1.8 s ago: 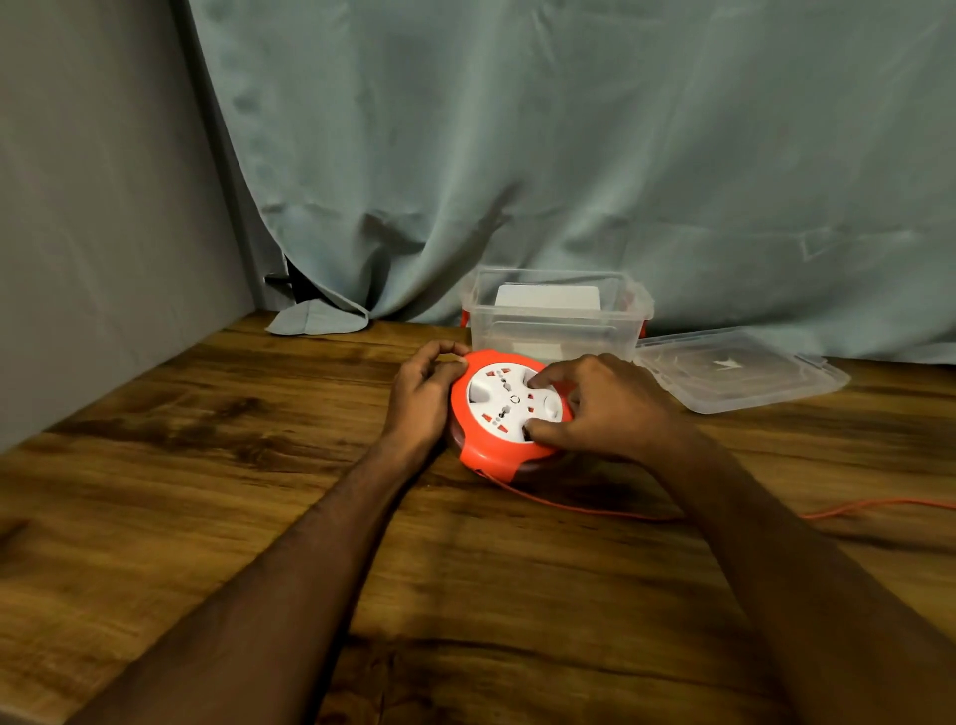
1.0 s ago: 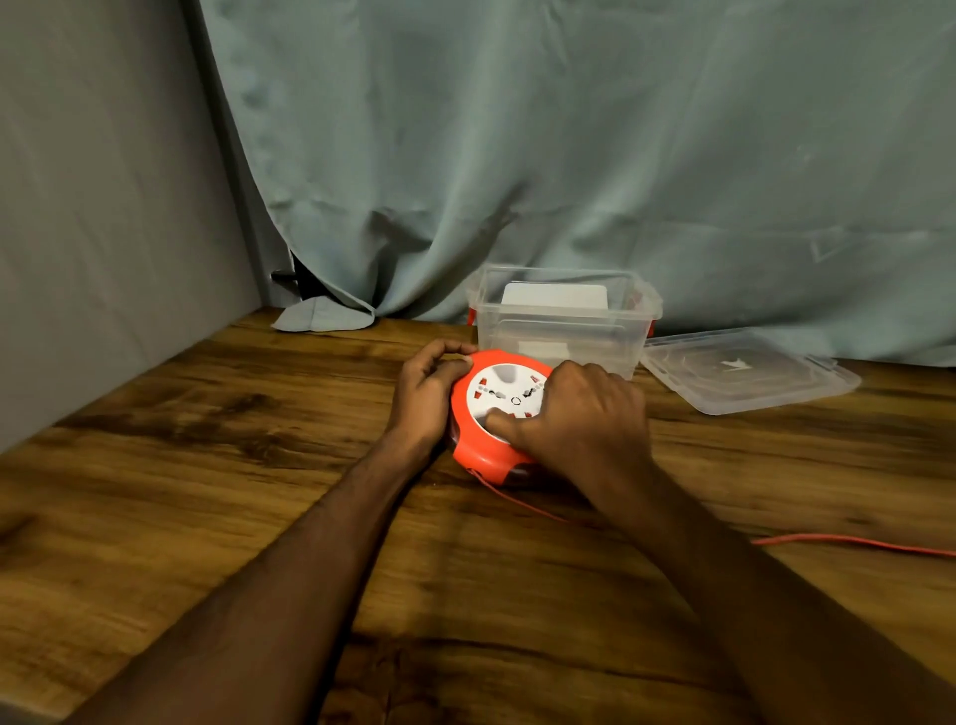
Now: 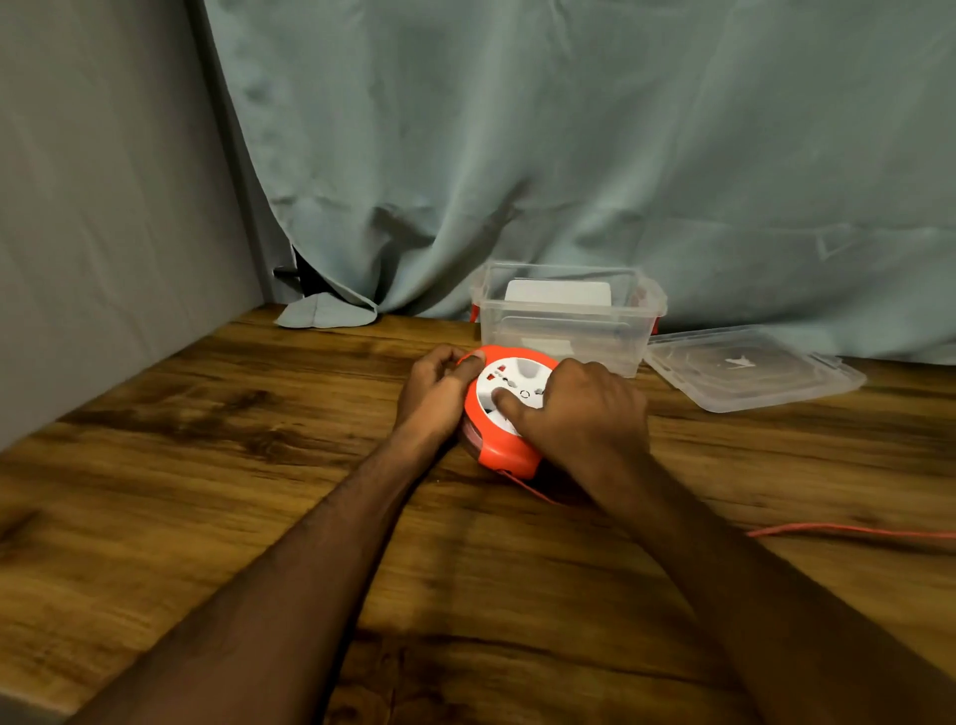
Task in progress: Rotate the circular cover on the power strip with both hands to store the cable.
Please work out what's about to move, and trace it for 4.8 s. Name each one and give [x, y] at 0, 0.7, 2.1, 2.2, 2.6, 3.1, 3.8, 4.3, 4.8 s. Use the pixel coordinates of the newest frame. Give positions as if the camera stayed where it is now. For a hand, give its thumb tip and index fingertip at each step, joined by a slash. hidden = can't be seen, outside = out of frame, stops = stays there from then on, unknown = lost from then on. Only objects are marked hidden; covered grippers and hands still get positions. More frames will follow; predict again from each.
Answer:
right hand: [497, 380]/[546, 370] [538, 413]/[530, 363] [529, 403]/[531, 384] [535, 414]/[523, 368] [544, 426]/[534, 373] [501, 420]/[557, 393] [537, 406]/[537, 393] [552, 423]/[530, 374] [513, 429]/[561, 392]

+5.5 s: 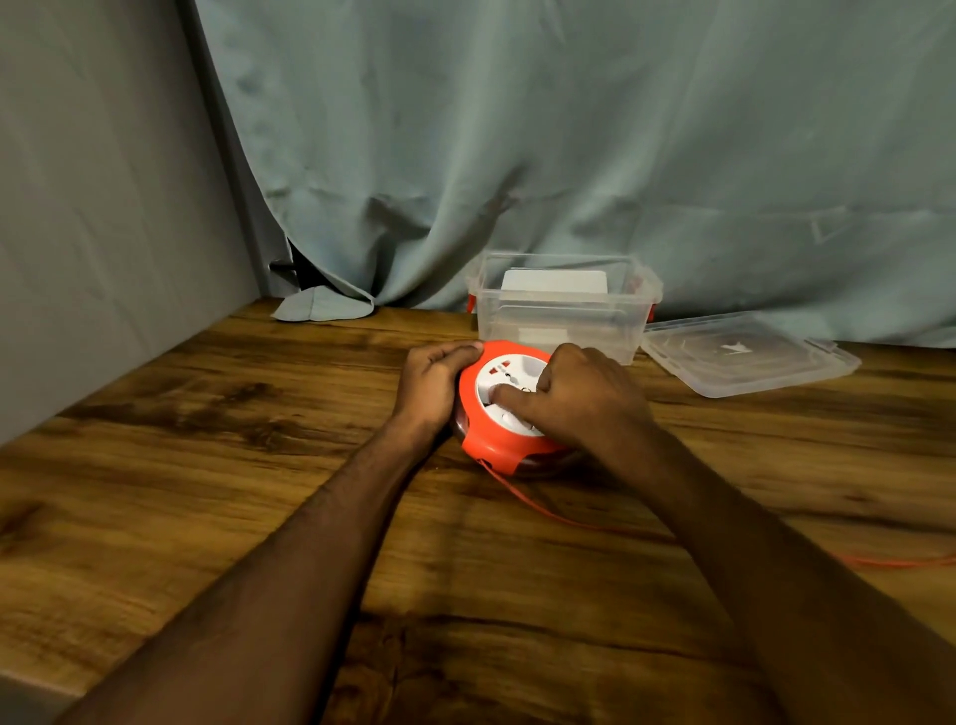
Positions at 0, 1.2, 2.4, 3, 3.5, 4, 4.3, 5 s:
right hand: [487, 385]/[540, 382] [498, 406]/[562, 393] [522, 423]/[553, 392] [486, 379]/[534, 367] [543, 402]/[533, 364] [534, 421]/[543, 372] [494, 403]/[555, 389] [550, 412]/[520, 363]

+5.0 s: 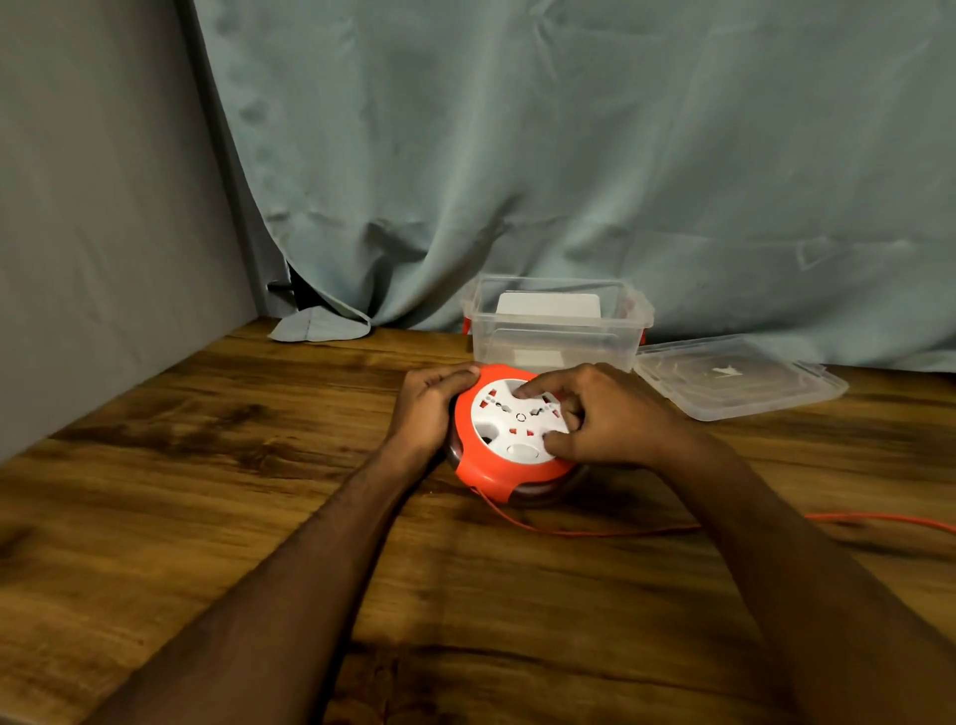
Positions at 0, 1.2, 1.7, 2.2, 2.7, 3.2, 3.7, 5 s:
right hand: [543, 437]/[514, 388] [479, 422]/[522, 398] [531, 433]/[518, 398] [517, 442]/[531, 411] [519, 452]/[534, 413] [478, 432]/[529, 409] [556, 439]/[515, 402] [510, 392]/[546, 411]

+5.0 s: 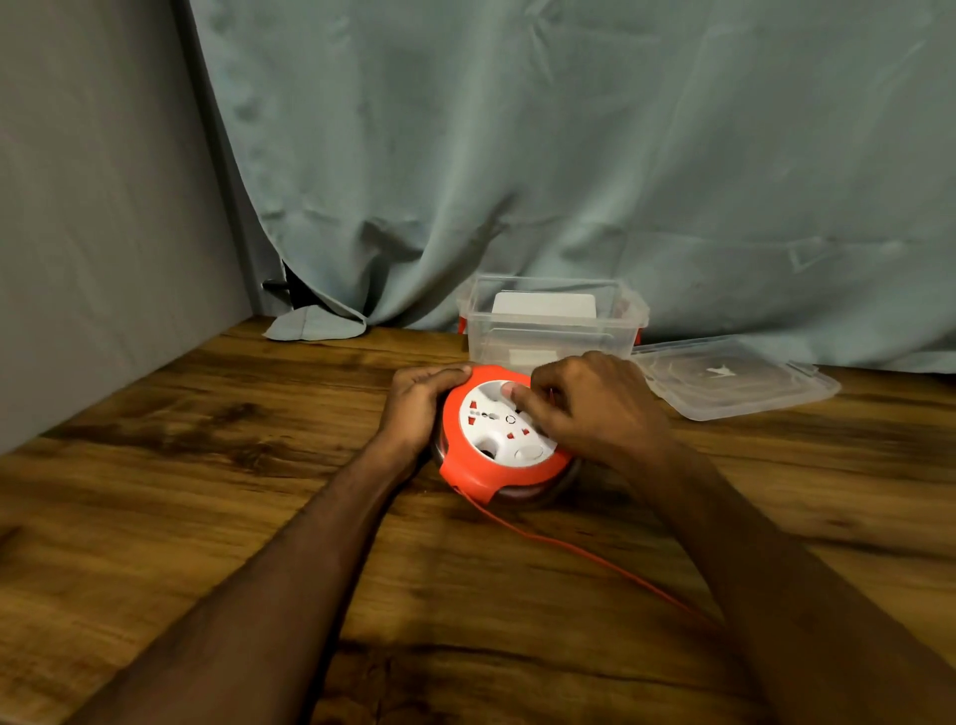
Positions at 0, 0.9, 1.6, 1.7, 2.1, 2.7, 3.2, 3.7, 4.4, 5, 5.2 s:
left hand: [465, 379]/[471, 375] [474, 381]/[482, 381] [470, 381]/[481, 378] [466, 380]/[477, 376] [474, 383]/[484, 384] stops
right hand: [505, 391]/[541, 410] [525, 457]/[523, 400] [470, 435]/[533, 414] [473, 431]/[542, 429] [535, 443]/[506, 401] [511, 465]/[539, 421] [483, 454]/[540, 418] [538, 435]/[494, 392] [537, 456]/[506, 401] [498, 465]/[566, 442] [495, 461]/[567, 445]

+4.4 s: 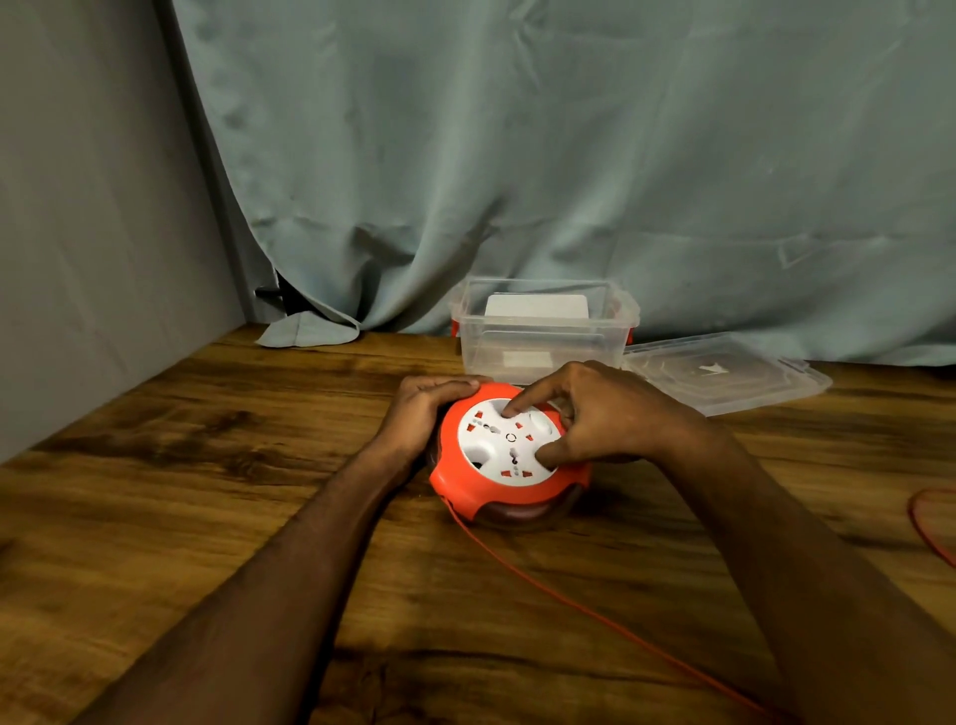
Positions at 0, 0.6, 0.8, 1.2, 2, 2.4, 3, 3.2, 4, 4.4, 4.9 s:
right hand: [531, 457]/[499, 403] [491, 467]/[559, 443] [488, 464]/[560, 446] [547, 436]/[499, 401] [532, 475]/[510, 415] [502, 479]/[547, 433] [547, 443]/[514, 410] [553, 443]/[499, 411] [514, 476]/[533, 424] [489, 476]/[542, 437] [548, 442]/[502, 412]

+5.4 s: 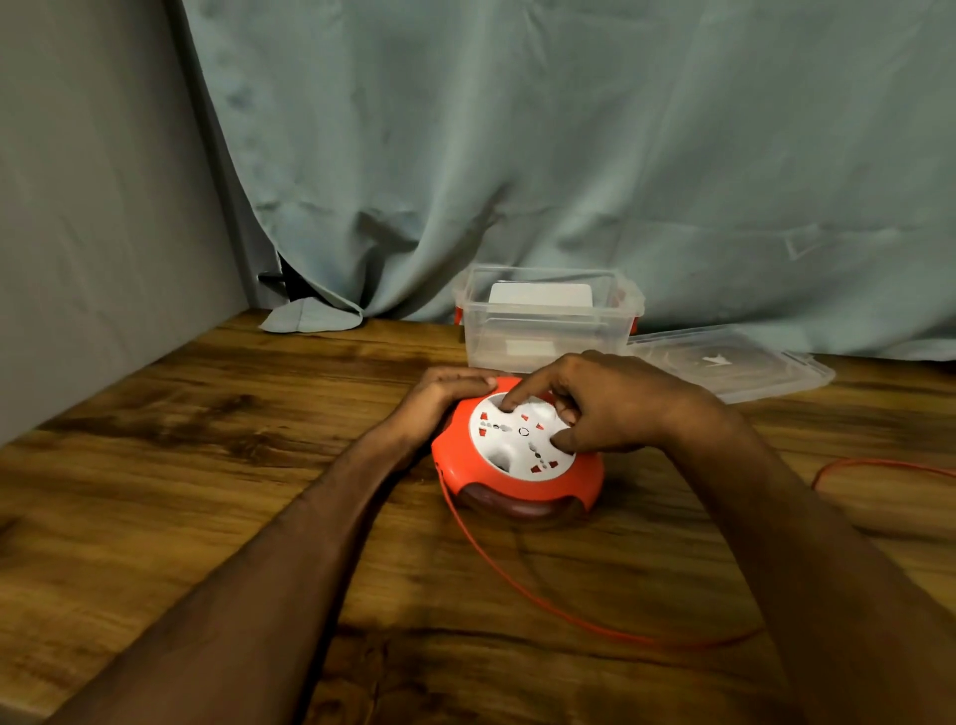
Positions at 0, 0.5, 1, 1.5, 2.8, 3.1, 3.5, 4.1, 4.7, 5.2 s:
round orange and white extension cord reel: [520, 445] [512, 443] [513, 439] [510, 424] [509, 409] [509, 413] [507, 416] [503, 409] [507, 418] [506, 418]
left hand: [489, 391]/[504, 387] [481, 386]/[494, 376] [483, 386]/[495, 374] [473, 376]/[484, 364] [466, 364]/[477, 347] [466, 364]/[475, 346] [465, 365]/[473, 347] [461, 363]/[470, 343] [467, 371]/[479, 350] [469, 367]/[477, 348]
right hand: [551, 438]/[496, 395] [524, 465]/[526, 405] [505, 464]/[551, 417] [490, 435]/[554, 410] [500, 408]/[486, 364] [531, 427]/[497, 364] [518, 441]/[517, 355] [515, 409]/[518, 377] [541, 432]/[470, 357] [483, 435]/[488, 372]

